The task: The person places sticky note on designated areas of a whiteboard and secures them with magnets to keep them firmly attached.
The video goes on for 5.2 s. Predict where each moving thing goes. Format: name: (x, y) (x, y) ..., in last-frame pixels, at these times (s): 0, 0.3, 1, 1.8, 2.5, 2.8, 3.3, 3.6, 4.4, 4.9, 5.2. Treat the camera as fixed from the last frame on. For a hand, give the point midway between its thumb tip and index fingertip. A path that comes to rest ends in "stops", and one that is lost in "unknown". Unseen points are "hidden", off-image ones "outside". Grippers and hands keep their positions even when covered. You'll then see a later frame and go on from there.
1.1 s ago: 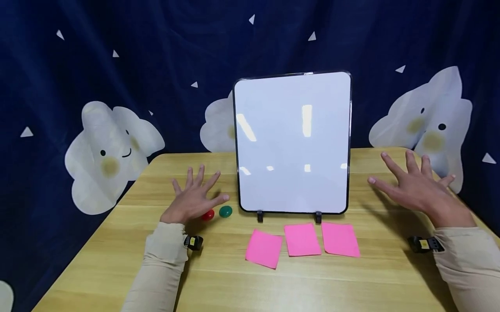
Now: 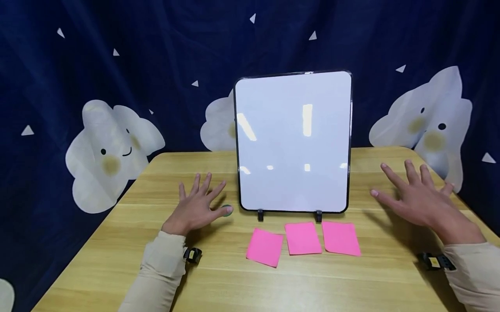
left hand: (225, 195) (227, 197) (229, 201) (230, 205) (228, 206) (226, 207) (226, 207) (224, 208) (222, 210) (217, 213) (214, 214)
right hand: (380, 177) (378, 180) (372, 185) (369, 186) (365, 190) (362, 193) (357, 204) (354, 211) (348, 219) (349, 224) (349, 228)

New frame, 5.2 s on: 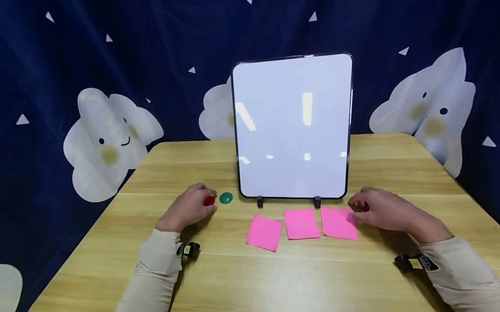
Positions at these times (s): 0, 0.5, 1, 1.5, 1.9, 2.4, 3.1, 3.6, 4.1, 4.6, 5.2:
pink sticky note: (339, 223) (339, 223) (339, 222) (340, 222) (340, 224) (341, 222) (339, 218) (340, 217) (341, 213) (342, 207) (341, 208)
round red magnet: (209, 200) (209, 200) (209, 200) (209, 200) (209, 201) (208, 199) (208, 198) (208, 195) (210, 192) (212, 190) (212, 187)
left hand: (214, 203) (208, 204) (207, 203) (207, 202) (207, 202) (207, 202) (206, 200) (207, 200) (209, 198) (210, 197) (211, 193)
right hand: (348, 215) (347, 218) (349, 217) (350, 217) (351, 215) (350, 212) (348, 209) (347, 209) (347, 204) (345, 201) (343, 198)

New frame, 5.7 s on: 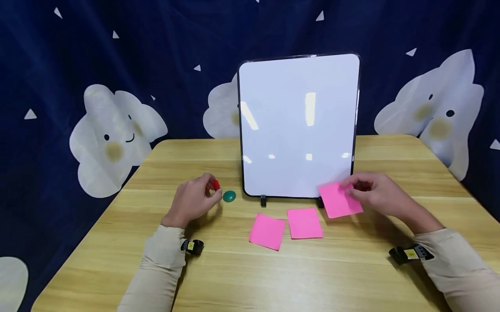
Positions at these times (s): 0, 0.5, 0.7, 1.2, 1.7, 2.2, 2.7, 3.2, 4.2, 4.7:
pink sticky note: (341, 199) (341, 188) (340, 185) (338, 176) (335, 167) (335, 156) (337, 149) (338, 142) (338, 135) (338, 134)
round red magnet: (216, 185) (216, 184) (217, 184) (217, 184) (217, 184) (218, 183) (222, 181) (230, 177) (247, 158) (254, 149)
left hand: (216, 190) (216, 190) (216, 190) (216, 189) (216, 190) (218, 188) (221, 185) (229, 182) (247, 162) (254, 152)
right hand: (344, 192) (346, 181) (346, 178) (345, 169) (343, 160) (345, 150) (347, 142) (348, 139) (349, 130) (350, 131)

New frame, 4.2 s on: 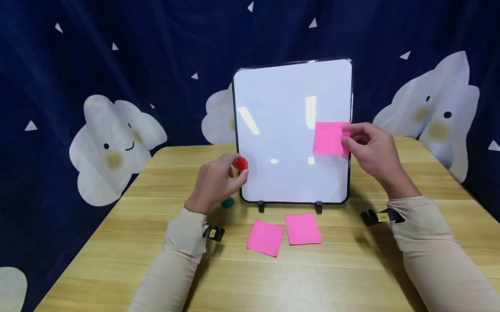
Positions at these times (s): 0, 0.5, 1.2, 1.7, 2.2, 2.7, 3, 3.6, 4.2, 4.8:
round red magnet: (242, 164) (249, 154) (262, 144) (280, 139) (295, 135) (303, 133) (308, 130) (320, 126) (329, 122) (335, 120)
left hand: (242, 168) (248, 157) (262, 146) (280, 141) (295, 136) (303, 134) (309, 130) (322, 126) (330, 122) (337, 121)

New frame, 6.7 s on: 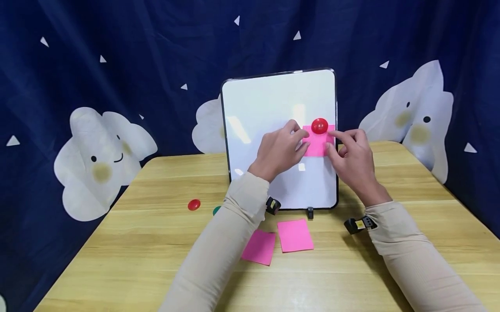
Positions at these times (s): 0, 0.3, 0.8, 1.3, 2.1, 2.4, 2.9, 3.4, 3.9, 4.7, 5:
left hand: (307, 139) (300, 150) (293, 164) (282, 180) (264, 190) (259, 192) (247, 195) (228, 196) (214, 194) (211, 200) (216, 205)
right hand: (329, 139) (328, 139) (322, 143) (317, 156) (304, 177) (295, 192) (292, 208) (292, 216) (294, 217) (296, 225) (296, 229)

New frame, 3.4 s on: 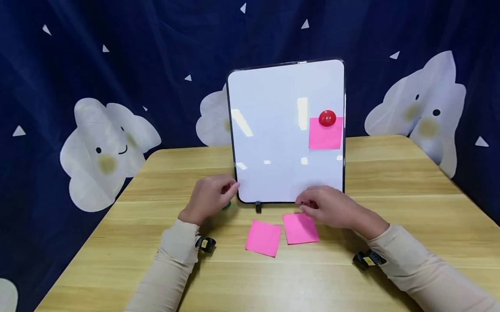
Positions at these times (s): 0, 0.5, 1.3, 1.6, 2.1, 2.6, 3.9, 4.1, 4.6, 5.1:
left hand: (234, 189) (219, 187) (216, 193) (221, 198) (226, 205) stops
right hand: (298, 209) (300, 211) (302, 219) (302, 223) (302, 229) (302, 230) (307, 233) (307, 235) (307, 230) (307, 219)

